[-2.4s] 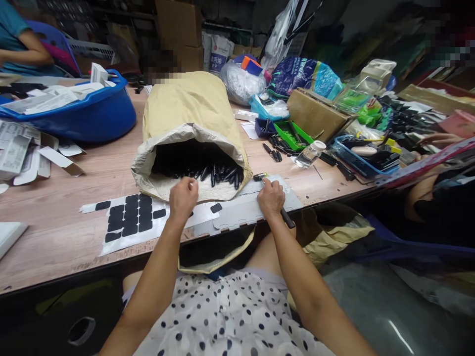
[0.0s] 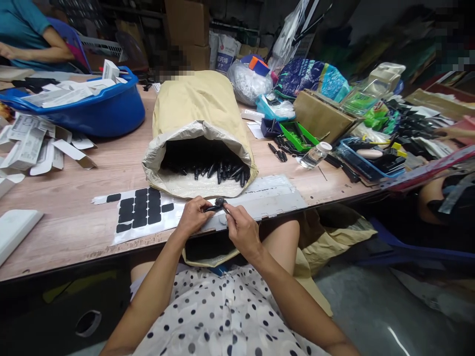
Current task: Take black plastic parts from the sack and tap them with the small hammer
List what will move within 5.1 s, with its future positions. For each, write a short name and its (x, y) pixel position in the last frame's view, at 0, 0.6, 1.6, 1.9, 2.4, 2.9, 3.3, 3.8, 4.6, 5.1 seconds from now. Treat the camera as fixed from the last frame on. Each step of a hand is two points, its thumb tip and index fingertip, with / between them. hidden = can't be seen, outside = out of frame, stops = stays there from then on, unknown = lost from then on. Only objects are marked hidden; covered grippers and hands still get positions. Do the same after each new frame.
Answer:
small hammer: (232, 219) (281, 192) (283, 197) (283, 198) (282, 198) (283, 197) (257, 199) (227, 220) (282, 190) (283, 196)
black plastic part: hidden hidden hidden hidden (201, 194) (213, 207) (213, 207) (213, 207) (214, 209) (228, 244)
right hand: (231, 214)/(222, 203) (277, 186)/(273, 179) (275, 187)/(273, 179) (274, 187)/(273, 179) (274, 187)/(273, 179) (276, 186)/(273, 179) (253, 193)/(248, 180) (226, 215)/(216, 205) (278, 184)/(274, 177) (275, 183)/(273, 177)

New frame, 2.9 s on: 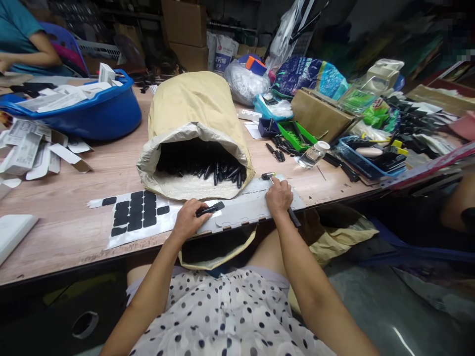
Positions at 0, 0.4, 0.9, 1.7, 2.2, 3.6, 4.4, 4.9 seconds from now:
small hammer: (281, 198) (254, 201) (224, 223) (281, 190) (282, 197) (280, 197) (281, 196) (275, 191)
black plastic part: (210, 209) (211, 209) (210, 209) (212, 211) (225, 247) hidden hidden hidden
left hand: (209, 213)/(208, 210) (209, 213)/(209, 211) (209, 212)/(210, 213) (210, 215)/(209, 213) (219, 246)/(223, 245) (186, 174)/(175, 167) (203, 215)/(205, 207) (207, 212)/(209, 208)
right hand: (274, 187)/(271, 180) (250, 195)/(245, 182) (223, 217)/(213, 207) (276, 185)/(272, 178) (273, 184)/(271, 178) (271, 185)/(270, 178) (272, 185)/(270, 178) (267, 187)/(264, 178)

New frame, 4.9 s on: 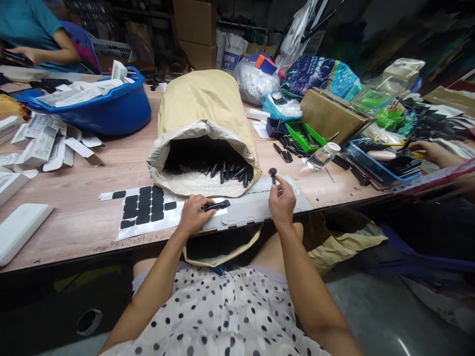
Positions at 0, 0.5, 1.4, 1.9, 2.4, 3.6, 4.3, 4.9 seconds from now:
small hammer: (281, 192) (230, 218) (279, 194) (287, 200) (287, 200) (286, 200) (260, 203) (236, 218)
black plastic part: (216, 206) (213, 206) (217, 207) (224, 224) hidden hidden hidden hidden
black plastic part: hidden hidden hidden hidden hidden (191, 175) (216, 206) (215, 205)
left hand: (212, 210)/(214, 206) (212, 210)/(214, 206) (214, 211)/(215, 207) (221, 225)/(224, 224) (209, 249)/(199, 252) (192, 181)/(194, 177) (213, 208)/(215, 205) (214, 207)/(218, 204)
right hand: (273, 187)/(270, 178) (226, 213)/(218, 203) (273, 189)/(270, 178) (280, 187)/(277, 180) (279, 187)/(278, 180) (279, 188)/(277, 181) (254, 198)/(249, 187) (232, 212)/(223, 202)

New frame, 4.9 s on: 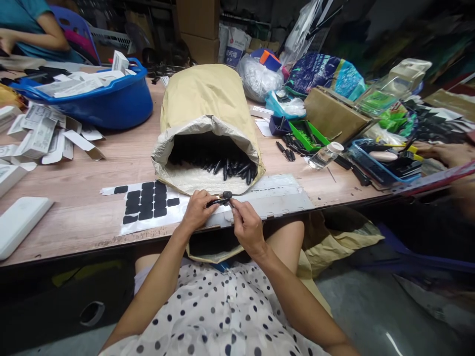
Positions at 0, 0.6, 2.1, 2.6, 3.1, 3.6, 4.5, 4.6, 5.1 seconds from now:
small hammer: (239, 215) (238, 215) (285, 199) (284, 199) (285, 200) (263, 202) (252, 210) (276, 196) (289, 200)
black plastic part: hidden hidden hidden (215, 168) (221, 203) (219, 205) (221, 204) (221, 205) (224, 209)
left hand: (216, 204)/(220, 200) (215, 203)/(219, 200) (203, 255)/(205, 258) (216, 170)/(214, 169) (219, 204)/(219, 203) (218, 208)/(219, 206) (218, 208)/(219, 206) (219, 208)/(219, 206) (222, 214)/(223, 212)
right hand: (235, 209)/(226, 199) (236, 209)/(228, 200) (276, 185)/(274, 179) (276, 186)/(273, 179) (276, 186)/(273, 179) (256, 195)/(250, 183) (249, 205)/(241, 193) (270, 191)/(265, 180) (280, 187)/(277, 180)

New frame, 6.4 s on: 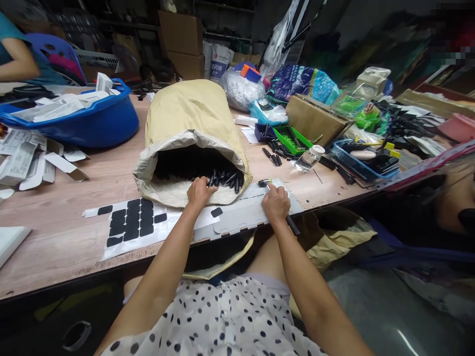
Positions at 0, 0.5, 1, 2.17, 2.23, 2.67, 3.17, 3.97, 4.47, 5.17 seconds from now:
small hammer: (279, 206) (280, 205) (239, 222) (276, 200) (277, 203) (278, 208) (277, 209) (276, 211) (278, 210) (228, 230)
black plastic part: (211, 182) (208, 217) (210, 216) (210, 216) (210, 216) (226, 253) hidden hidden hidden hidden
left hand: (214, 187)/(208, 186) (205, 221)/(204, 217) (208, 220)/(207, 217) (209, 220)/(208, 216) (208, 219)/(208, 216) (222, 253)/(225, 251) (198, 263)/(196, 261) (215, 173)/(214, 173) (206, 218)/(207, 215) (207, 220)/(210, 217)
right hand: (270, 193)/(267, 185) (271, 192)/(268, 185) (232, 215)/(226, 203) (271, 196)/(268, 187) (271, 196)/(267, 188) (268, 196)/(267, 188) (268, 197)/(266, 188) (267, 197)/(264, 188) (268, 197)/(265, 189) (223, 225)/(214, 215)

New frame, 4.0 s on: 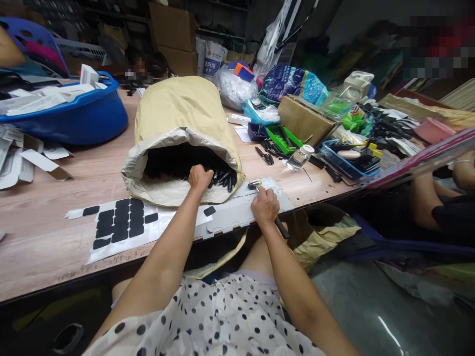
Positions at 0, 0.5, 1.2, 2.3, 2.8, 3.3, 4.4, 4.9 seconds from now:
small hammer: (269, 209) (270, 208) (222, 228) (269, 198) (270, 204) stops
black plastic part: hidden hidden hidden hidden hidden hidden (205, 191) (205, 210)
left hand: (209, 172)/(207, 172) (199, 217)/(200, 214) (201, 219)/(203, 216) (203, 219)/(202, 216) (198, 258)/(198, 264) (197, 268)/(196, 273) (203, 197)/(204, 195) (201, 216)/(202, 212)
right hand: (260, 195)/(257, 187) (261, 195)/(258, 187) (217, 224)/(207, 214) (263, 191)/(259, 183) stops

